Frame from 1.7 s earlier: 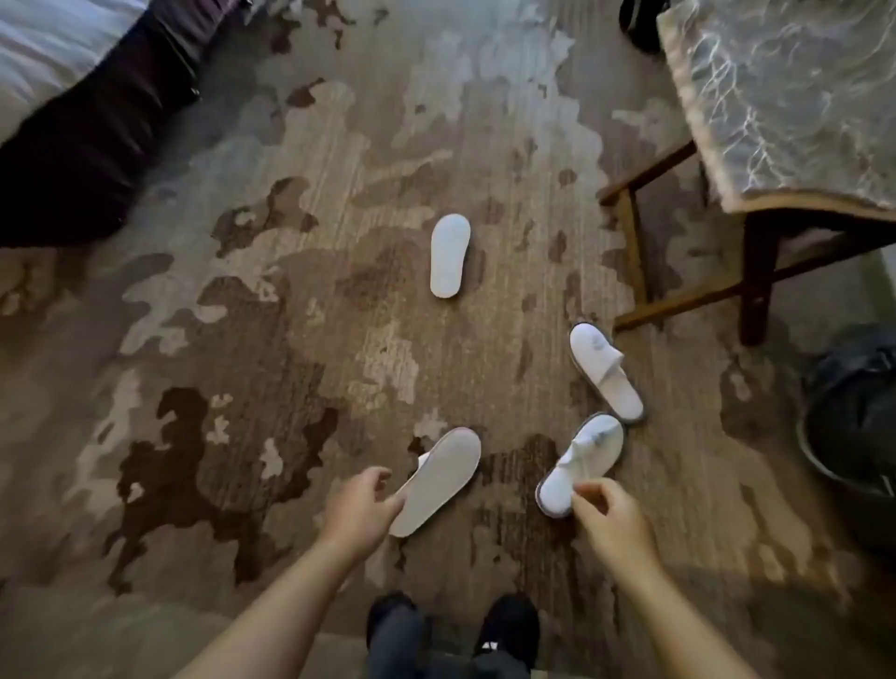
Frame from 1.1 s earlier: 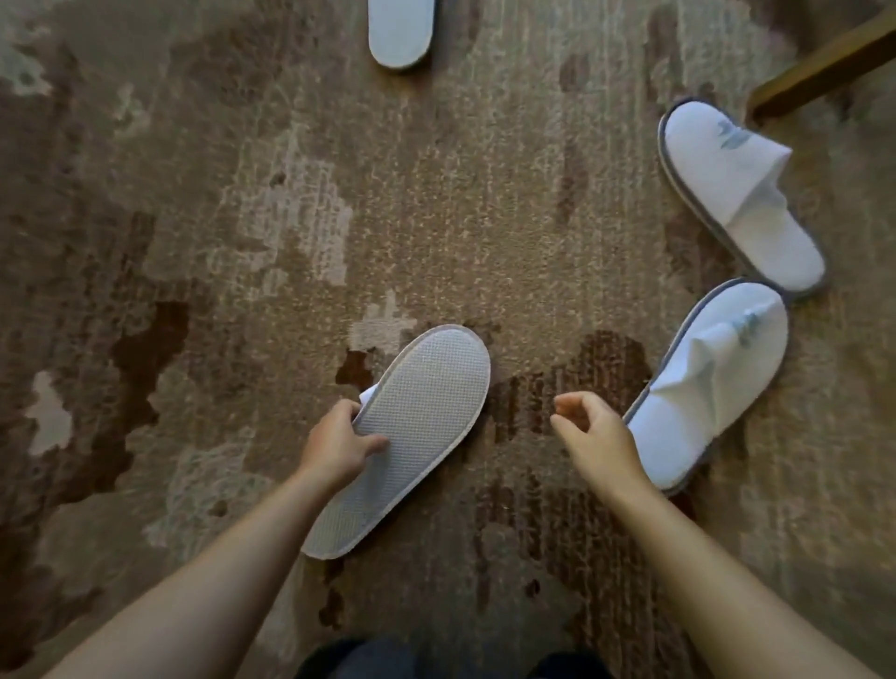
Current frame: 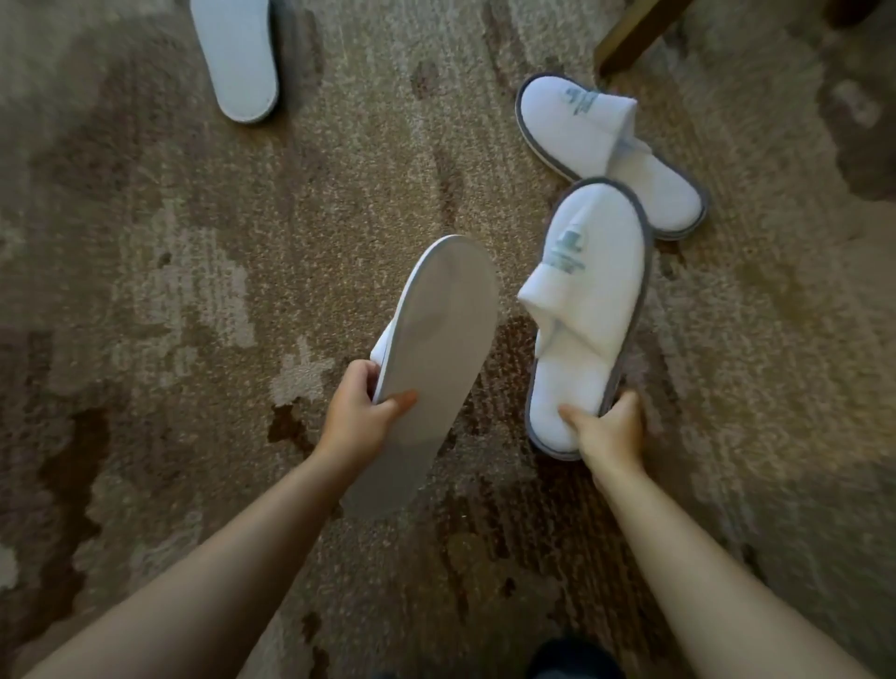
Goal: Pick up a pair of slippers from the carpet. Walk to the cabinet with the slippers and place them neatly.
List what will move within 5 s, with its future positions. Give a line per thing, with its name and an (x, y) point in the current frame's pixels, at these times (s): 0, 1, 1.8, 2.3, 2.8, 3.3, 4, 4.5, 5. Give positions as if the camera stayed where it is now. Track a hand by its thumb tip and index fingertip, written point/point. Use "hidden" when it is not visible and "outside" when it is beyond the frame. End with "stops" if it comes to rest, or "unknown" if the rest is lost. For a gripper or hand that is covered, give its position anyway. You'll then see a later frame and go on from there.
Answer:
white slipper with green logo: (585, 316) hidden hidden hidden hidden hidden outside outside outside

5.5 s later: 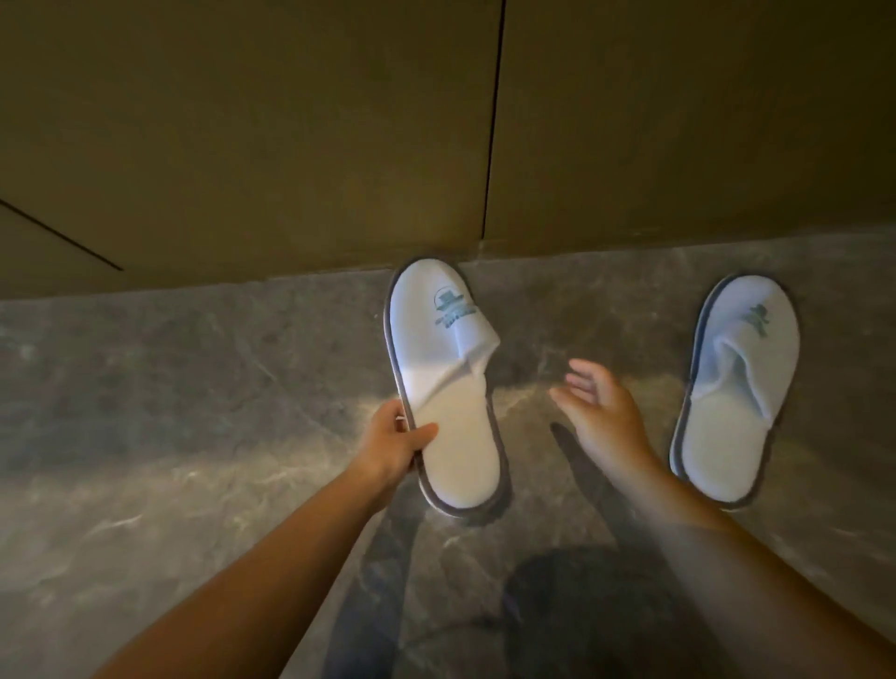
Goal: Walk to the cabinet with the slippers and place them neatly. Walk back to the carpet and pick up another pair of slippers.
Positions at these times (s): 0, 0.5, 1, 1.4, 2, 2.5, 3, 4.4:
white slipper with green logo: (444, 385) (433, 376) (427, 373) (423, 373) (421, 388) stops
white slipper with green logo: (736, 388) (736, 388) (736, 388) (736, 388) (702, 383) (544, 370) (540, 366) hidden
left hand: (435, 425)/(429, 411) (475, 493)/(451, 398) (457, 493)/(447, 415) (459, 490)/(443, 408) (462, 485)/(443, 408) (444, 485)/(443, 409) (450, 482)/(445, 409) unknown
right hand: (547, 387)/(562, 360) (527, 466)/(560, 404) (531, 459)/(559, 404) (557, 453)/(586, 404) (646, 470)/(722, 434) (522, 470)/(580, 412) (510, 468)/(572, 415) unknown

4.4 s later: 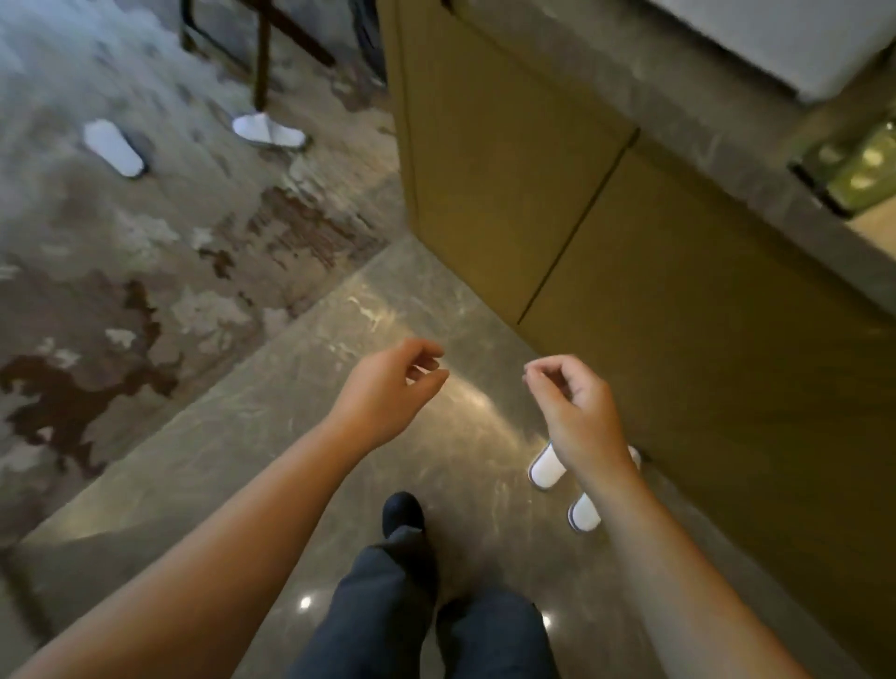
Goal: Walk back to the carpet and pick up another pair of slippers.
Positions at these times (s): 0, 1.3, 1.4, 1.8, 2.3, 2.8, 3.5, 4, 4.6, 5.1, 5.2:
white slipper with faint logo: (113, 147) (113, 147) (113, 147) (113, 147) (113, 147) (112, 146) (166, 120) (184, 119) (186, 120) (103, 56) (59, 17)
white slipper with green logo: (269, 132) (269, 132) (269, 132) (269, 132) (269, 132) (269, 132) (270, 133) (262, 152) (267, 158) (180, 75) (148, 40)
left hand: (446, 365)/(444, 344) outside outside outside (30, 74)/(31, 82) (131, 169)/(116, 176) (171, 145)/(160, 140) (184, 143)/(175, 138) (187, 143)/(177, 138) (105, 83)/(93, 79) (62, 47)/(48, 43)
right hand: (522, 370)/(520, 375) outside outside outside (68, 29)/(65, 29) (168, 148)/(166, 148) (232, 128)/(241, 119) (242, 136)/(242, 136) (243, 158)/(263, 151) (157, 73)/(168, 68) (119, 33)/(132, 29)

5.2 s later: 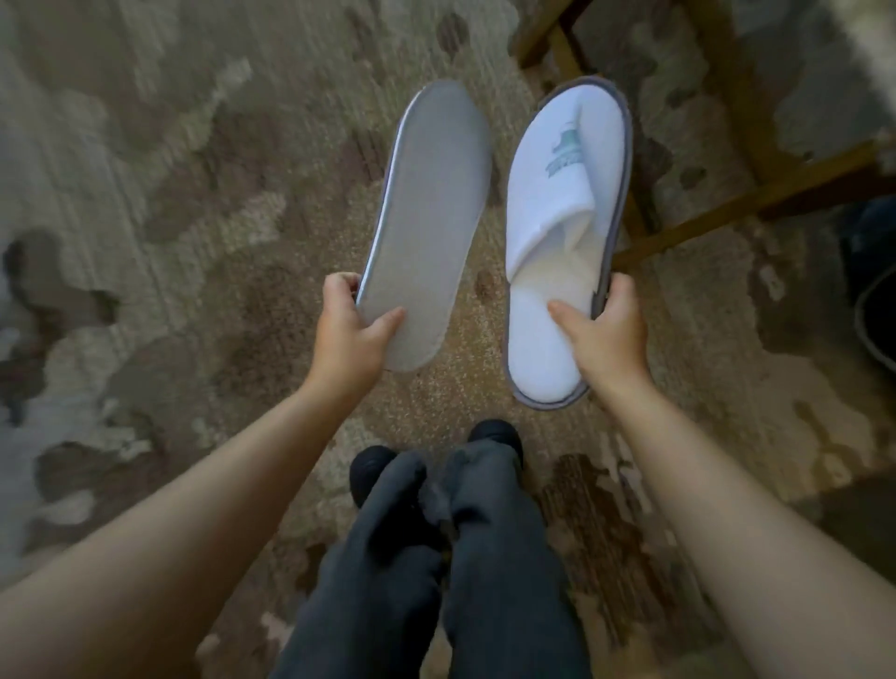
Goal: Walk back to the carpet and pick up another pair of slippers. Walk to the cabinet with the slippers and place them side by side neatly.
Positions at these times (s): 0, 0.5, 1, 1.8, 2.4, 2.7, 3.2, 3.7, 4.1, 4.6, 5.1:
white slipper with faint logo: (427, 224) hidden hidden hidden hidden hidden hidden outside outside outside outside
white slipper with green logo: (567, 242) hidden hidden hidden hidden hidden hidden outside outside outside outside

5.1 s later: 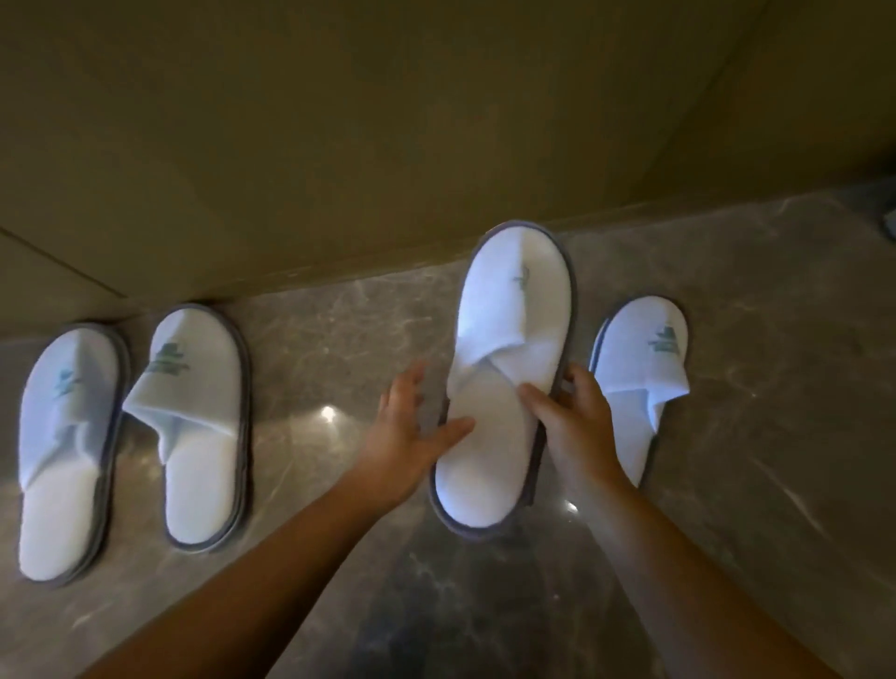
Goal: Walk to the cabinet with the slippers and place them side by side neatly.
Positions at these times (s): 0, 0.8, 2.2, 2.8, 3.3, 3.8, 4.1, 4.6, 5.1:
white slipper with faint logo: (504, 375) (444, 388) (526, 348) (526, 348) (526, 348) (526, 348) (526, 348) (526, 348) (501, 352)
white slipper with green logo: (637, 385) (637, 385) (630, 394) (538, 333) (309, 402) (316, 391) (324, 390) stops
left hand: (472, 414)/(430, 350) (358, 468)/(336, 405) (423, 476)/(406, 403) (532, 447)/(508, 398) (320, 467)/(291, 449) (376, 498)/(326, 417) (381, 495)/(337, 417) (382, 498)/(344, 416) (382, 500)/(365, 419)
right hand: (516, 376)/(536, 354) (457, 394)/(496, 367) (567, 467)/(640, 439) (566, 421)/(588, 412) (395, 443)/(420, 389) (411, 462)/(435, 402) (412, 462)/(434, 400) (446, 447)/(474, 384) (479, 448)/(532, 385)

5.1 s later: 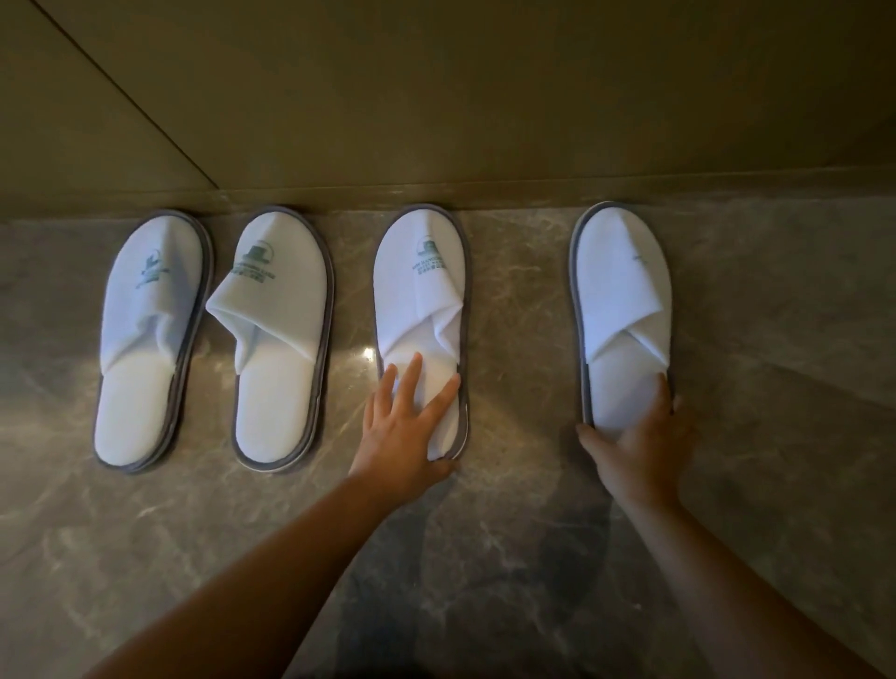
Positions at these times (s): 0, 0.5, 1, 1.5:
white slipper with faint logo: (623, 325) (574, 329) (565, 331) (563, 328)
left hand: (459, 461)/(456, 370) (460, 460)/(451, 372) (459, 461)/(449, 374) (472, 443)/(445, 351)
right hand: (574, 428)/(653, 369) (531, 430)/(606, 368) (524, 436)/(595, 373) (518, 414)/(587, 346)

